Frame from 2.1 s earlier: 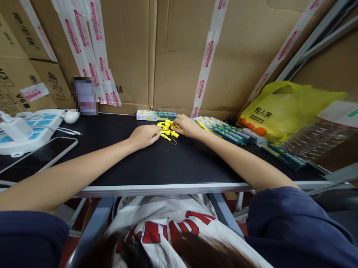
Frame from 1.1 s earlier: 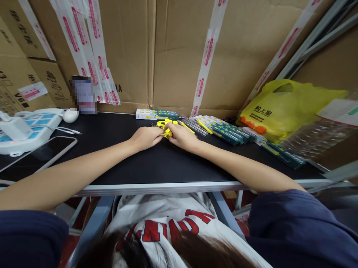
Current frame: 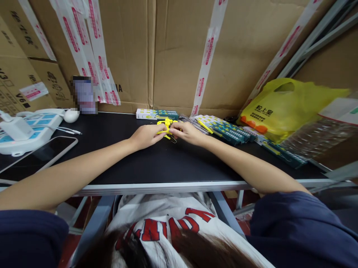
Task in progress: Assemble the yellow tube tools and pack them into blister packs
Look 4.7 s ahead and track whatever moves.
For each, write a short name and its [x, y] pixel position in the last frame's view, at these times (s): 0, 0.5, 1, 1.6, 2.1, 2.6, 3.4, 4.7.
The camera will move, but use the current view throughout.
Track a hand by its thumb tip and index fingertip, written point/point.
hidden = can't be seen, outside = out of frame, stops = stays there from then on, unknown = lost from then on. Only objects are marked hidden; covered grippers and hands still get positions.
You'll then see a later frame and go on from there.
yellow tube tool with metal tip: [161, 132] [157, 128] [157, 128] [153, 134] [156, 128] [159, 131] stops
small metal hook on black cord: [174, 140] [174, 140] [174, 140] [174, 141] [174, 139] [182, 142] [171, 138] hidden
left hand: [164, 134]/[164, 133] [165, 129]/[166, 129] [161, 126]/[160, 129] [160, 124]/[160, 125] [159, 129]/[159, 130] [164, 133]/[162, 135] [170, 138]/[167, 139] [165, 135]/[165, 136]
right hand: [168, 130]/[174, 136] [175, 118]/[175, 128] [177, 134]/[175, 133] [175, 141]/[177, 140] [177, 139]/[176, 138] [191, 145]/[189, 144] [167, 143]/[167, 139] [165, 140]/[170, 135]

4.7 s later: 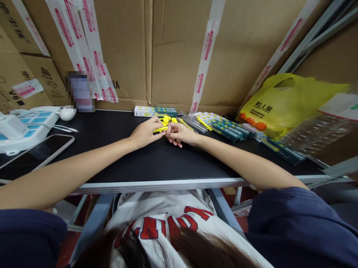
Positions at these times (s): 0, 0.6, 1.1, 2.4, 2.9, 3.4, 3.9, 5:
yellow tube tool with metal tip: [159, 130] [161, 136] [159, 133] [149, 140] stops
left hand: [164, 133]/[163, 133] [161, 140]/[159, 139] [163, 137]/[161, 137] [162, 136]/[160, 139] [163, 138]/[159, 139] [163, 135]/[163, 140] [163, 137]/[162, 143] [163, 136]/[161, 136]

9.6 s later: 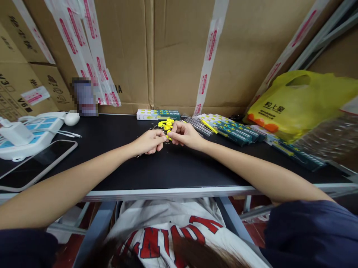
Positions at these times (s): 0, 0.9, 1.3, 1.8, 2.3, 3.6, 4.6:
left hand: [166, 138]/[165, 141] [167, 141]/[170, 146] [167, 139]/[168, 143] [164, 136]/[167, 142] [166, 142]/[166, 145] [168, 142]/[170, 148] [165, 142]/[164, 144]
right hand: [166, 135]/[175, 135] [166, 136]/[175, 136] [167, 134]/[176, 135] [168, 135]/[173, 137] [169, 135]/[176, 135] [164, 138]/[172, 138] [167, 142]/[174, 140]

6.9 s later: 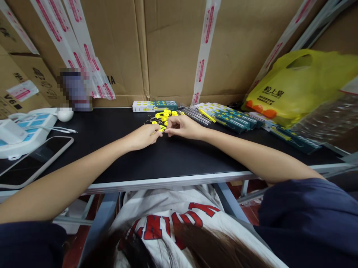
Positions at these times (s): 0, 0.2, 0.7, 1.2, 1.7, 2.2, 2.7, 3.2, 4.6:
yellow tube tool with metal tip: [156, 133] [157, 132] [155, 138] [155, 135] [151, 139] [153, 135] [155, 113] [143, 101] [154, 121]
small metal hook on black cord: hidden hidden hidden hidden hidden [175, 137] [167, 132] [159, 126] [156, 138]
left hand: [161, 133]/[159, 138] [160, 133]/[158, 139] [161, 135]/[163, 141] [161, 133]/[163, 133] [165, 127]/[167, 119] [162, 115]/[163, 118] [161, 110]/[159, 111] [145, 97]/[148, 100] [160, 118]/[162, 121]
right hand: [164, 133]/[169, 132] [163, 131]/[169, 131] [163, 133]/[169, 132] [160, 130]/[169, 128] [162, 123]/[170, 125] [163, 128]/[168, 130] [161, 126]/[167, 126] [157, 130]/[161, 137] [175, 118]/[177, 116]

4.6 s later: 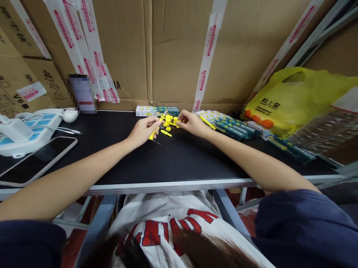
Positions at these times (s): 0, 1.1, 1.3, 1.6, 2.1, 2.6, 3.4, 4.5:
small metal hook on black cord: [158, 143] hidden hidden [140, 149] [138, 151] [136, 152] [142, 156] [141, 162]
yellow plastic cap: hidden hidden hidden [175, 124] [176, 122] [174, 123] [171, 125] [170, 131]
left hand: [163, 123]/[164, 126] [159, 125]/[161, 128] [159, 125]/[160, 129] [159, 127]/[160, 132] [162, 129]/[164, 129] [163, 126]/[163, 128] [164, 127]/[160, 130] [163, 131]/[159, 133]
right hand: [176, 123]/[179, 122] [181, 122]/[181, 122] [174, 124]/[174, 123] [174, 124]/[176, 124] [172, 118]/[177, 120] [170, 123]/[174, 121] [168, 124]/[173, 124] [168, 133]/[170, 131]

